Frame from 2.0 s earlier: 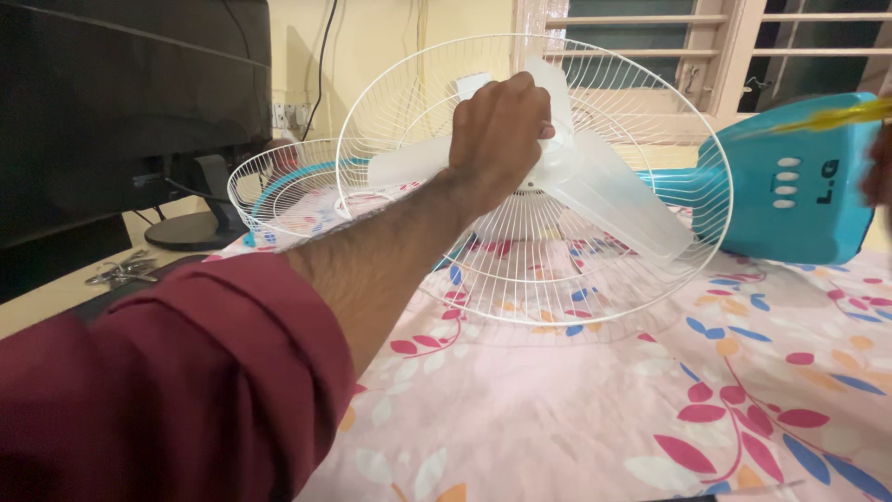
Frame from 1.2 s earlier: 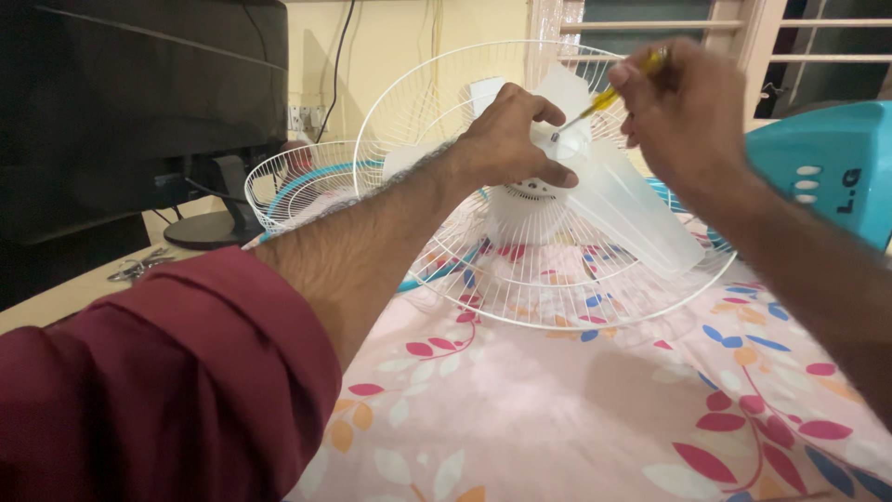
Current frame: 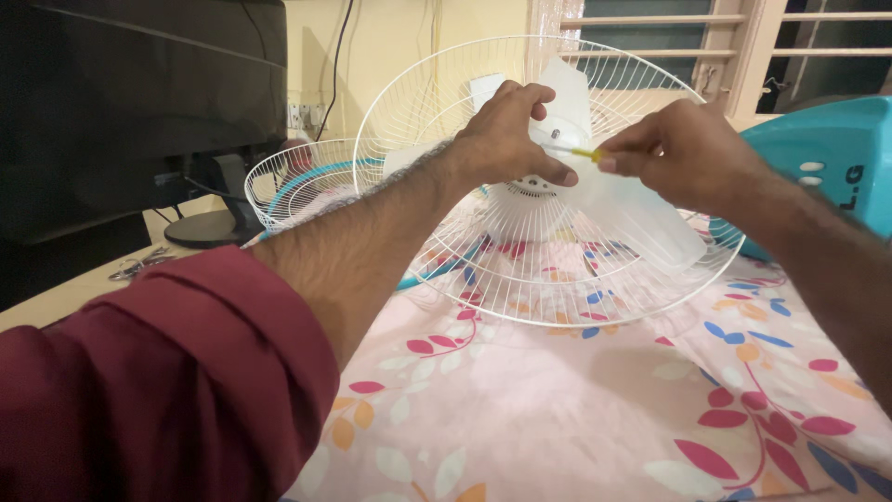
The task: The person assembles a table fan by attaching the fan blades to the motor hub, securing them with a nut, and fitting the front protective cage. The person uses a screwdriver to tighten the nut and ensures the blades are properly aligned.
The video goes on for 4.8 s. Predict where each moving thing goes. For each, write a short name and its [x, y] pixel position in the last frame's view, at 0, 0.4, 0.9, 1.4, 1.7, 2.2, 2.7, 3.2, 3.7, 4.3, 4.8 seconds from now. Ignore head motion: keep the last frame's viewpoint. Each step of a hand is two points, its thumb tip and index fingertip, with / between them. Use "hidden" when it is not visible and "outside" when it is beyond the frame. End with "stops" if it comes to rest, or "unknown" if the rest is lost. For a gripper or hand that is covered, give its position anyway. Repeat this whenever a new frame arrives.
yellow screwdriver: [596, 155] [605, 94] [586, 94] [606, 88] [610, 17] [588, 73] [587, 54] [565, 91] [559, 71] [613, 102] [794, 286]
left hand: [565, 187]/[545, 98] [557, 175]/[548, 98] [555, 178]/[546, 102] [555, 179]/[546, 101] [553, 181]/[543, 100] [563, 181]/[528, 110] [552, 169]/[524, 118] [562, 172]/[516, 116] [562, 176]/[521, 126] [565, 174]/[522, 118] [561, 143]/[557, 120]
right hand: [605, 168]/[602, 149] [597, 105]/[597, 93] [585, 115]/[587, 100] [598, 98]/[597, 90] [613, 27]/[617, 11] [582, 89]/[585, 77] [581, 67]/[590, 35] [557, 114]/[556, 100] [555, 86]/[559, 74] [611, 115]/[620, 101] [760, 265]/[792, 283]

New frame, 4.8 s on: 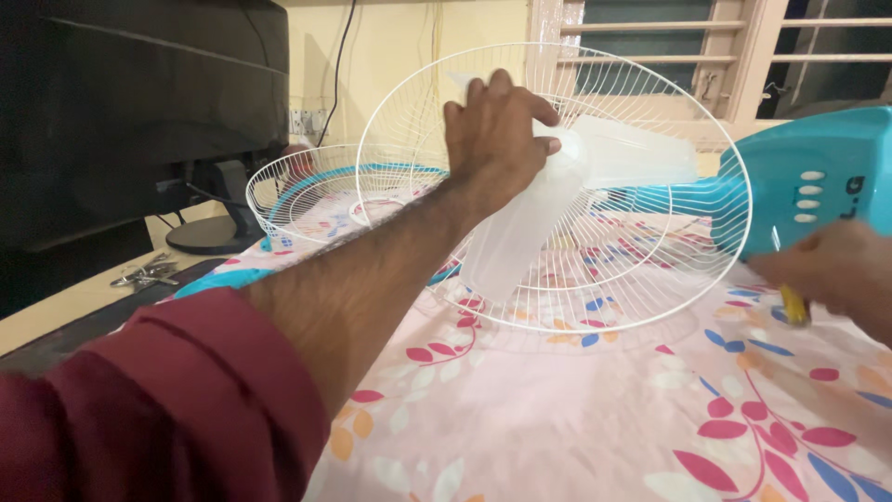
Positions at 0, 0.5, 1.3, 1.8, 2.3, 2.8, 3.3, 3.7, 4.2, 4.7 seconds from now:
yellow screwdriver: [787, 286] [791, 318] hidden hidden hidden hidden hidden hidden hidden hidden
translucent white three-blade propeller: [560, 156] [558, 158] [557, 156] [554, 151] [541, 147] stops
left hand: [555, 148]/[551, 125] [554, 136]/[552, 138] [533, 154]/[538, 135] [530, 142]/[491, 126] [606, 210]/[504, 175] [503, 184]/[446, 146] [611, 257]/[605, 260] [483, 190]/[440, 134] [462, 206]/[430, 153] [570, 220]/[524, 171]
right hand: [755, 266]/[786, 283] [760, 232]/[762, 232] [715, 152]/[718, 152] [647, 180]/[691, 135] [705, 166]/[712, 147] [715, 166]/[720, 153] [764, 151]/[772, 136] [742, 162]/[745, 154] [581, 261]/[622, 147] [690, 188]/[710, 148]

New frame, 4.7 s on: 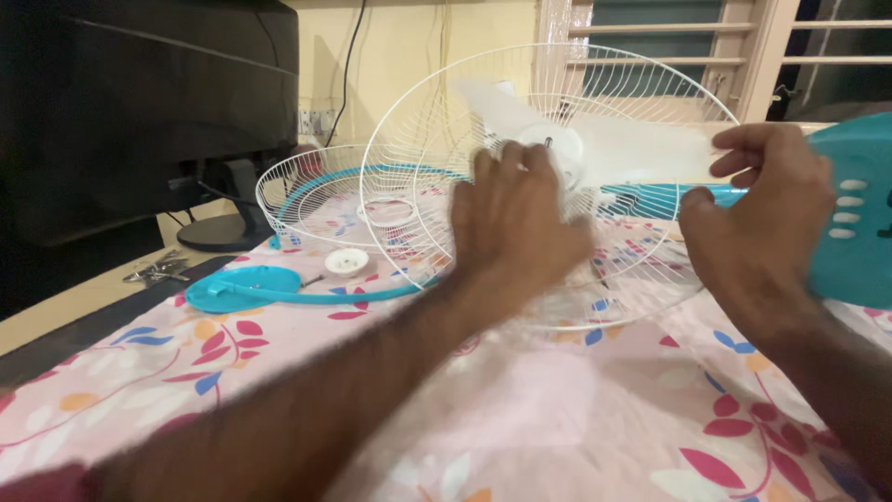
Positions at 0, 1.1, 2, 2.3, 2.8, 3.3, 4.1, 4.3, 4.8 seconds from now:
left hand: [582, 225]/[534, 174] [606, 267]/[532, 258] [518, 218]/[439, 208] [674, 340]/[597, 288] [485, 138]/[507, 98] [531, 164]/[521, 155] [544, 140]/[540, 138] [539, 137]/[539, 141] [551, 144]/[543, 142]
right hand: [706, 193]/[728, 152] [718, 203]/[748, 149] [697, 195]/[699, 181] [710, 185]/[707, 183] [677, 205]/[677, 191] [664, 186]/[673, 167] [620, 186]/[696, 121] [683, 145]/[721, 155] [607, 211]/[696, 152]

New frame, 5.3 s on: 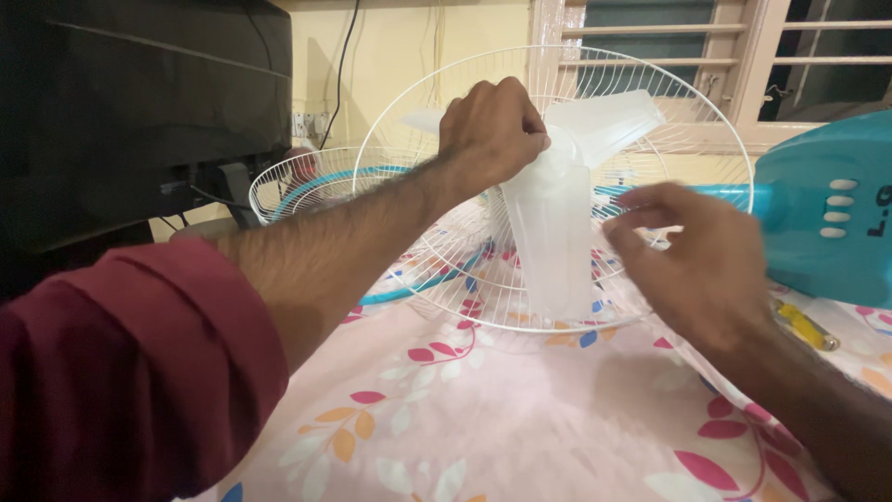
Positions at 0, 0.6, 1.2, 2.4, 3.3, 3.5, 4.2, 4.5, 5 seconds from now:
translucent white three-blade propeller: [555, 162] [553, 155] [545, 150] [547, 138] [538, 151] stops
round white plastic blade nut: hidden hidden [343, 258] [537, 163] [561, 133] [552, 125] [557, 123] [552, 127] [547, 134]
left hand: [541, 142]/[534, 141] [526, 141]/[526, 139] [346, 253]/[286, 188] [527, 190]/[529, 142] [515, 206]/[518, 158] [515, 208]/[522, 165] [520, 211]/[530, 182] stops
right hand: [607, 228]/[625, 197] [643, 217]/[651, 181] [620, 241]/[625, 229] [567, 166]/[563, 186] [582, 136]/[579, 139] [579, 130]/[580, 109] [553, 135]/[575, 123] [541, 143]/[575, 125] [543, 155]/[560, 108]

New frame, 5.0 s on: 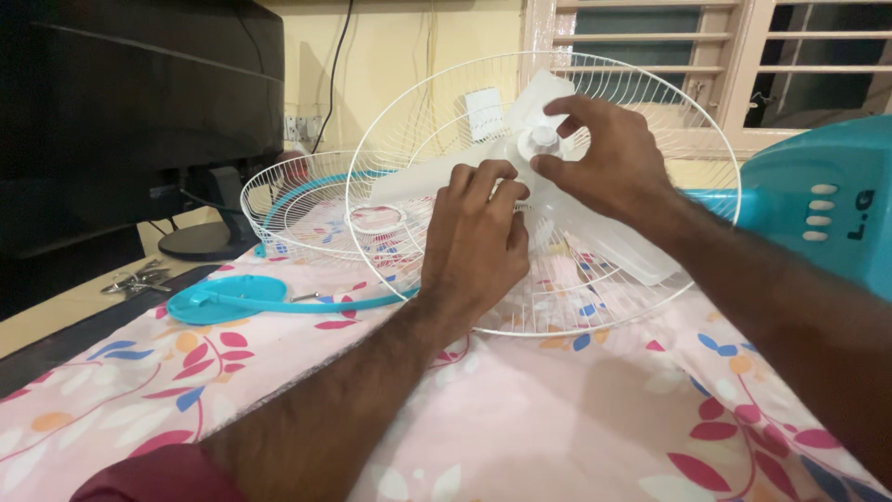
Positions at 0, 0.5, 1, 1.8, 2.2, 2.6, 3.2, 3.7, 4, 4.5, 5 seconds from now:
round white plastic blade nut: [541, 142] [559, 105] [558, 101] [535, 133] [530, 141] [531, 141] [535, 142] [532, 144] [531, 145] [527, 142] [529, 134]
left hand: [512, 221]/[522, 195] [512, 220]/[523, 193] [510, 223]/[520, 196] [509, 224]/[519, 196] [510, 225]/[520, 198] [511, 225]/[521, 199] [511, 239]/[525, 151] [511, 241]/[522, 167] [510, 241]/[522, 170] [509, 245]/[524, 172] [507, 242]/[519, 178]
right hand: [536, 162]/[553, 115] [572, 106]/[568, 99] [583, 102]/[568, 111] [542, 140]/[528, 115] [535, 148]/[528, 121] [523, 148]/[558, 136] [535, 158]/[560, 138] [533, 156]/[527, 124] [533, 157]/[540, 128] [534, 159]/[556, 107] [533, 149]/[522, 120]

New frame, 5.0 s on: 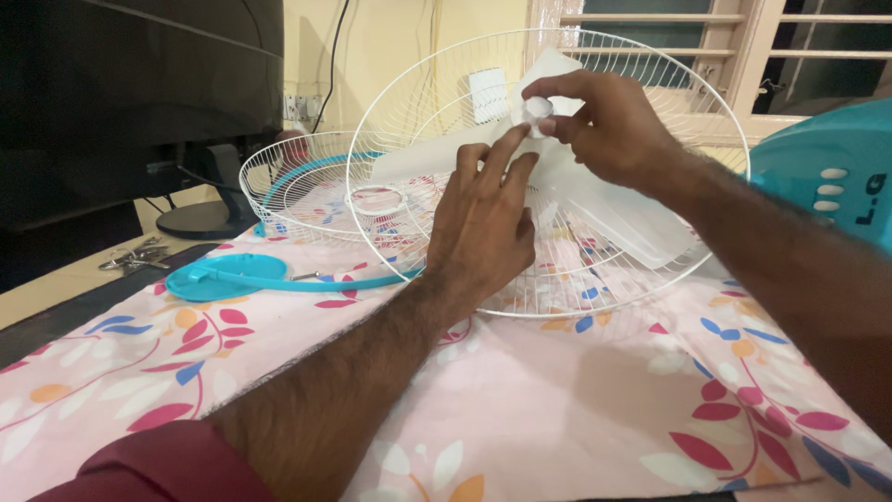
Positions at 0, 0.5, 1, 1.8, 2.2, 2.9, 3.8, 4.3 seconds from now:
right hand: [541, 129]/[531, 99] [543, 137]/[534, 107] [539, 144]/[561, 122] [538, 143]/[550, 107] [542, 142]/[563, 125] [549, 152]/[562, 118] [551, 129]/[537, 99] [530, 135]/[528, 105]

